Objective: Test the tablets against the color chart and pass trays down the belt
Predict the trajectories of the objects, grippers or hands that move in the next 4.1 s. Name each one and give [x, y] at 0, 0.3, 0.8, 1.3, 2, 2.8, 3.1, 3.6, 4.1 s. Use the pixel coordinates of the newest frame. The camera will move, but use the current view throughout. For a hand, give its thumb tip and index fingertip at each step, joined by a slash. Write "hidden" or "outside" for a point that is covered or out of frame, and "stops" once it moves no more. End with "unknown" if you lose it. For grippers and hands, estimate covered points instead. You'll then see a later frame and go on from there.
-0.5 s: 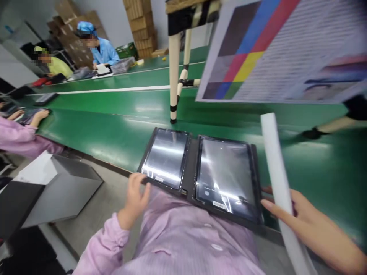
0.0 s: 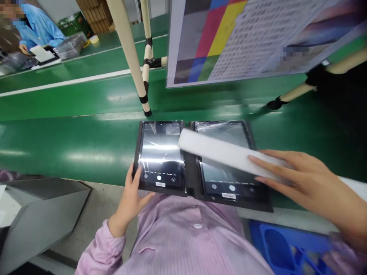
white foam strip: [258, 163] [243, 159] [242, 159] [350, 202] [344, 200] [320, 181] stops
black tablet: [227, 162] [227, 162] [227, 162] [227, 162] [227, 162] [237, 158] [241, 159] outside outside
black two-slot tray: [192, 159] [191, 156] [191, 156] [191, 156] [191, 156] [203, 157] [204, 158] outside outside
left hand: [150, 190]/[140, 168] [155, 191]/[159, 180] [147, 186]/[153, 175] [212, 194]/[229, 191] [190, 197]/[196, 189] [151, 183]/[135, 152] [141, 177]/[125, 155] [138, 160]/[137, 154] unknown
right hand: [260, 176]/[249, 156] [253, 169]/[239, 154] [250, 166]/[237, 151] [323, 199]/[316, 176] [322, 196]/[315, 179] [255, 184]/[263, 158] [259, 186]/[268, 157] [243, 173]/[234, 155] [315, 203]/[254, 147]

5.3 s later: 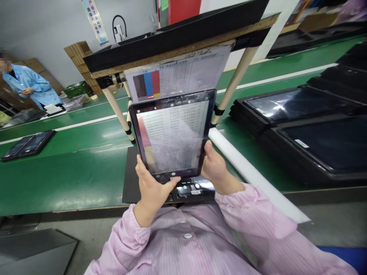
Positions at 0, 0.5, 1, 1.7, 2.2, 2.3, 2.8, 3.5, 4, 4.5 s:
black tablet: [173, 137] [166, 152] [166, 161] [144, 175] [130, 177] stops
black tablet: [195, 188] [195, 188] [195, 188] [188, 172] [195, 159] [189, 151] [165, 145] [168, 139] stops
left hand: [178, 175]/[137, 155] [138, 163]/[133, 152] [136, 170]/[132, 159] [173, 184]/[166, 169] [177, 173]/[163, 158] unknown
right hand: [206, 139]/[181, 143] [208, 144]/[188, 130] [200, 145]/[194, 121] [215, 159]/[208, 153] [244, 161]/[236, 137] [248, 168]/[235, 133] [200, 138]/[176, 147] [203, 139]/[179, 143] [201, 140]/[181, 143] [205, 143]/[186, 146]

